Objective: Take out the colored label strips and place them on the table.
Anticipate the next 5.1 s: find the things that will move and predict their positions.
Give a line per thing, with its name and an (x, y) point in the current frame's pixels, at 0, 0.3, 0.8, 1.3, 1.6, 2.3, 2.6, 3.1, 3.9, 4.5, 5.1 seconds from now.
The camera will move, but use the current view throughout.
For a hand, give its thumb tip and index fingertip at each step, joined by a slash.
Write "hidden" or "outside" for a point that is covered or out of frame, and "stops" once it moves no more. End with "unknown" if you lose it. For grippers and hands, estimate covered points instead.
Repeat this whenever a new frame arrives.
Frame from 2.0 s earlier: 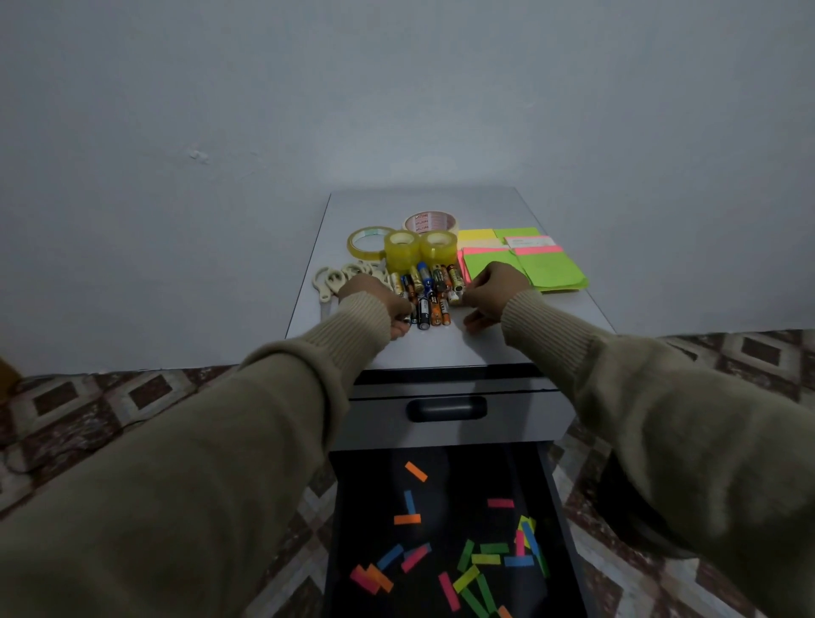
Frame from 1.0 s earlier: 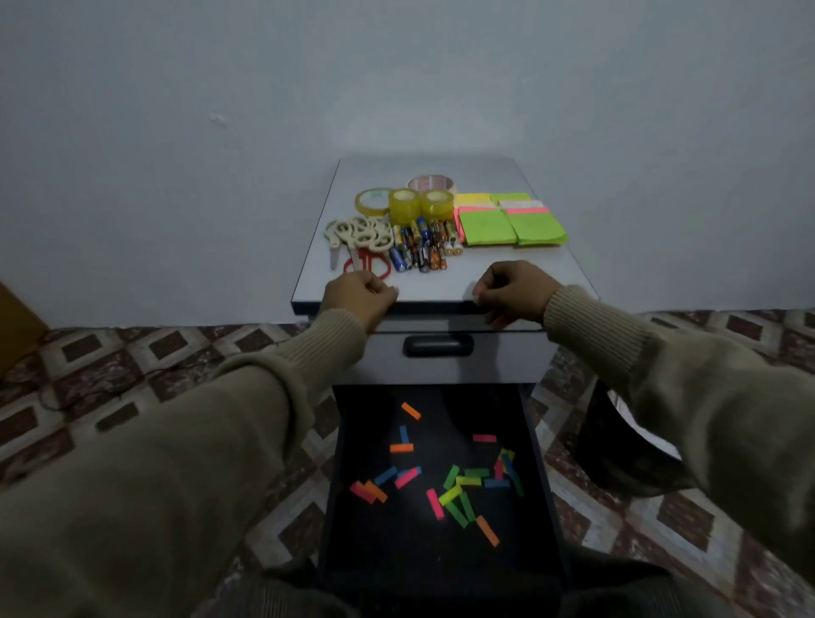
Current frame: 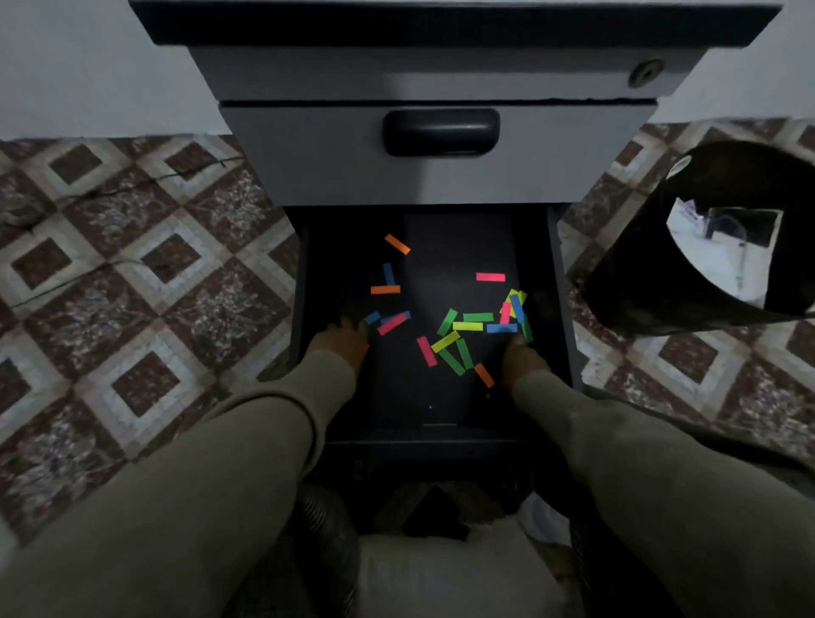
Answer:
bunch of orange, pink and blue label strips: (386, 322) (388, 314) (391, 324) (389, 326) (389, 326) (389, 326) (391, 326) (404, 328) (401, 331) (408, 332) (409, 318)
bunch of pink, green and blue label strips: (512, 313) (512, 313) (503, 315) (493, 316) (494, 317) (495, 318) (489, 319) (452, 304) (447, 323) (435, 330) (458, 325)
left hand: (355, 347)/(357, 318) (389, 335)/(396, 312) (427, 402)/(431, 316) (439, 396)/(444, 388) (421, 373)/(425, 366) (375, 311)/(371, 301) (379, 327)/(377, 311) (392, 296)/(401, 258) (397, 370)/(396, 300) (403, 332)/(407, 321) (401, 329)/(395, 316)
right hand: (487, 367)/(513, 344) (456, 353)/(462, 323) (457, 334)/(478, 284) (490, 320)/(499, 292) (469, 324)/(488, 275) (424, 375)/(431, 292) (426, 380)/(434, 298) (460, 312)/(467, 270) (446, 370)/(465, 303) (442, 350)/(429, 326) (467, 327)/(466, 319)

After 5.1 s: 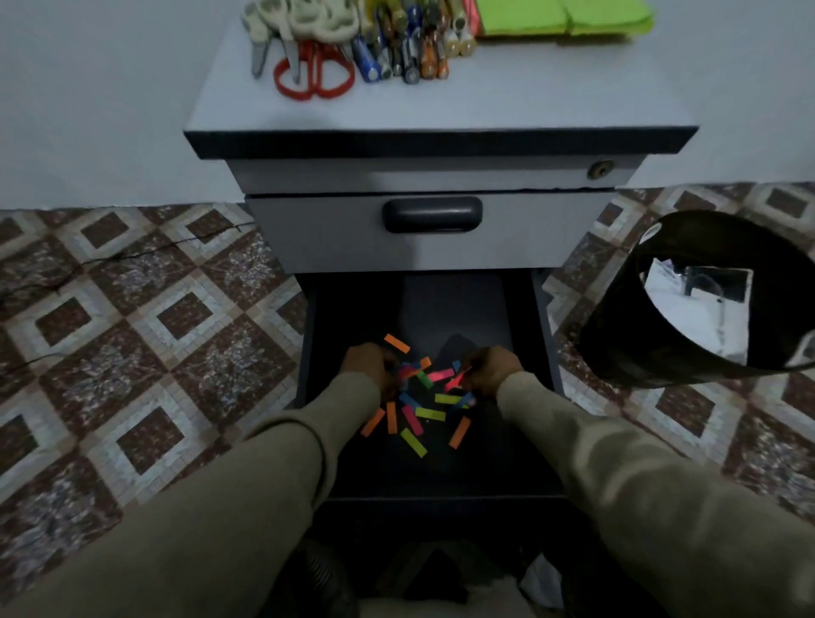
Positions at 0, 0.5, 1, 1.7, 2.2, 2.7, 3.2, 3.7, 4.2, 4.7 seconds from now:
bunch of orange, pink and blue label strips: (407, 371) (459, 275) (444, 130) (476, 69) (506, 27) (504, 68) stops
bunch of pink, green and blue label strips: (455, 377) (512, 268) (566, 63) (547, 77) stops
left hand: (400, 382)/(394, 368) (442, 296)/(432, 278) (433, 161)/(420, 143) (467, 88)/(449, 76) (496, 49)/(474, 45) (519, 24)/(497, 7) (469, 113)/(454, 83) (388, 344)/(374, 336) (365, 414)/(353, 401) (384, 405)/(378, 398)
right hand: (463, 379)/(463, 371) (526, 273)/(528, 266) (568, 76)/(564, 65) (572, 16)/(541, 17) outside outside (605, 64)/(584, 62) (498, 327)/(483, 315) (483, 431)/(478, 426) (448, 423)/(436, 408)

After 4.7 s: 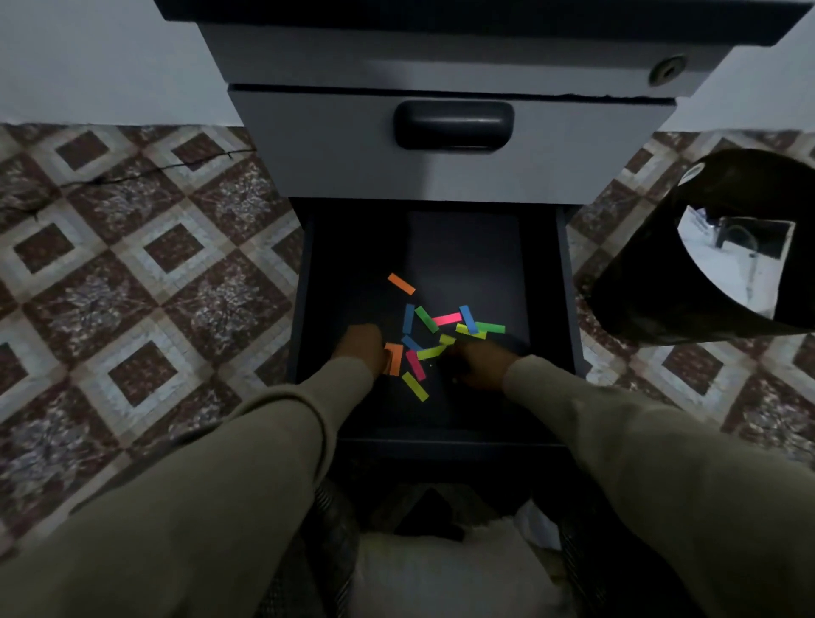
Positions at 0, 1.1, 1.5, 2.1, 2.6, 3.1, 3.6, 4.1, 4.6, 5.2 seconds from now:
bunch of orange label strips: (392, 359) (389, 349) (391, 343) (393, 334) (396, 325) (432, 192) outside outside outside outside
bunch of green, yellow and blue label strips: (474, 326) (444, 328) (428, 349) (455, 372) (488, 340) (559, 219) outside outside outside outside
left hand: (385, 350)/(379, 343) (385, 352)/(379, 318) (381, 354)/(375, 343) (377, 349)/(375, 345) (394, 317)/(406, 309) (422, 187)/(444, 162) outside outside outside (490, 50)/(498, 20)
right hand: (452, 371)/(439, 356) (432, 359)/(433, 313) (439, 360)/(427, 331) (461, 346)/(454, 343) (487, 322)/(493, 312) (561, 194)/(597, 176) outside outside outside (577, 12)/(564, 8)

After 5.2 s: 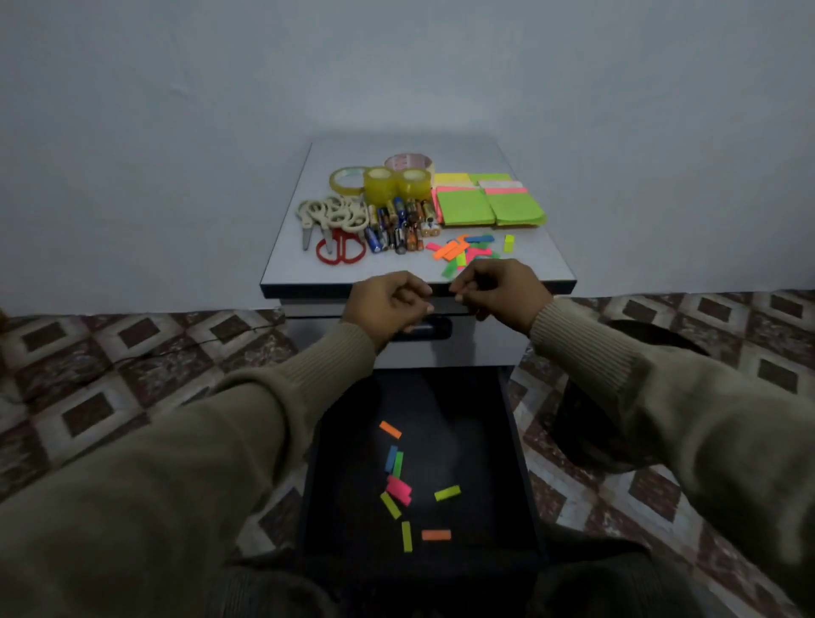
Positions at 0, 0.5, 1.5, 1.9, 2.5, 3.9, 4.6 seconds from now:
bunch of pink, yellow and blue label strips: (397, 491) (397, 491) (399, 498) (385, 474) (378, 469) (389, 487) (390, 489)
left hand: (423, 315)/(424, 306) (382, 472)/(381, 464) (394, 500)/(403, 471) (382, 485)/(373, 452) (351, 467)/(358, 441) (368, 472)/(368, 468) (366, 476)/(366, 475)
right hand: (460, 300)/(453, 299) (442, 479)/(440, 458) (438, 496)/(443, 464) (423, 525)/(438, 471) (405, 449)/(378, 427) (417, 449)/(419, 440) (397, 433)/(399, 427)

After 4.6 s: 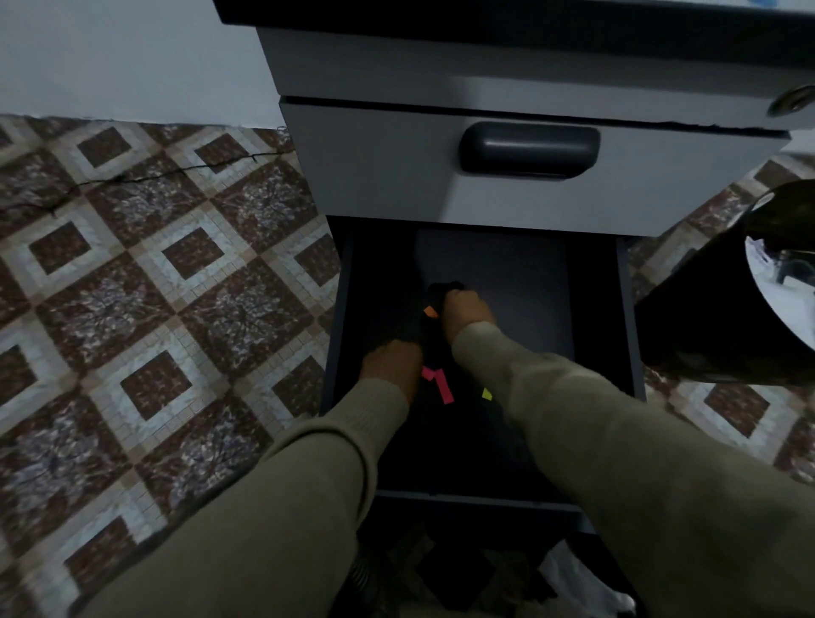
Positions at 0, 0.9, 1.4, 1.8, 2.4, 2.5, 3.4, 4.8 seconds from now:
bunch of pink, yellow and blue label strips: (436, 381) (435, 386) (448, 395) (449, 401) (451, 401) (451, 402) (427, 328) (426, 316)
bunch of orange, yellow and green label strips: (486, 394) (486, 394) (509, 392) (518, 399) (518, 400) (515, 404) (539, 440) (536, 461)
left hand: (405, 363)/(403, 360) (420, 366)/(424, 349) (439, 386)/(465, 370) (453, 383)/(456, 369) (446, 381)/(445, 367) (445, 381)/(443, 369) (428, 333)/(419, 319) (424, 323)/(419, 313)
right hand: (448, 312)/(449, 303) (476, 331)/(480, 325) (520, 378)/(479, 360) (513, 377)/(484, 364) (507, 373)/(490, 349) (507, 374)/(491, 353) (538, 422)/(533, 406) (549, 420)/(531, 389)

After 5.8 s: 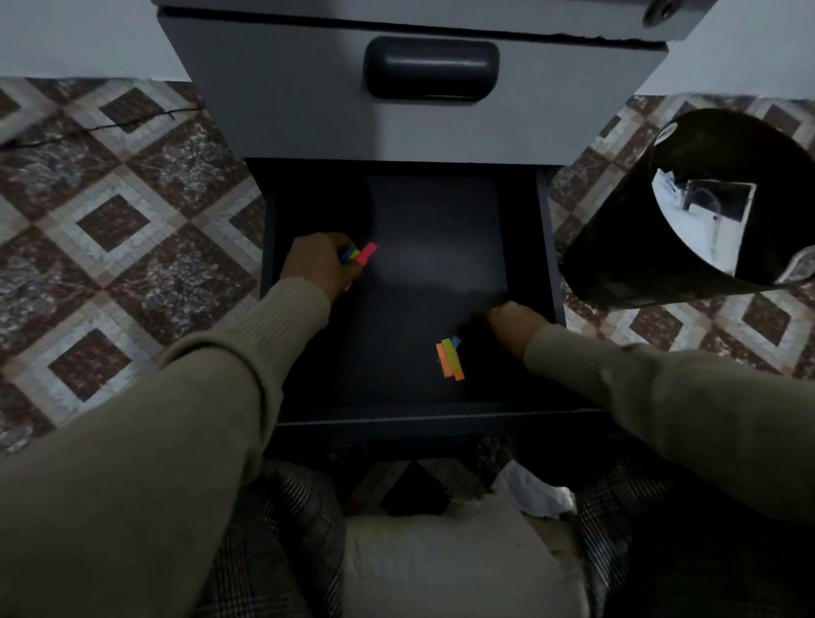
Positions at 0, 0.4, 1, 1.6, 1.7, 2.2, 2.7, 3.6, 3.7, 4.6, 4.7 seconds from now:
bunch of pink, yellow and blue label strips: (358, 256) (359, 262) (363, 269) (379, 277) (375, 268) (400, 117) outside outside outside outside outside
bunch of orange, yellow and green label strips: (451, 358) (450, 369) (452, 344) (454, 319) (455, 300) (499, 128) outside outside stops
left hand: (357, 262)/(352, 254) (356, 268)/(353, 258) (362, 275)/(357, 266) (378, 279)/(372, 268) (376, 271)/(372, 268) (405, 87)/(410, 86) outside outside outside outside outside
right hand: (483, 327)/(471, 319) (484, 377)/(460, 361) (454, 350)/(438, 333) (464, 315)/(461, 296) (472, 310)/(474, 291) (554, 110)/(551, 93) outside outside outside outside outside

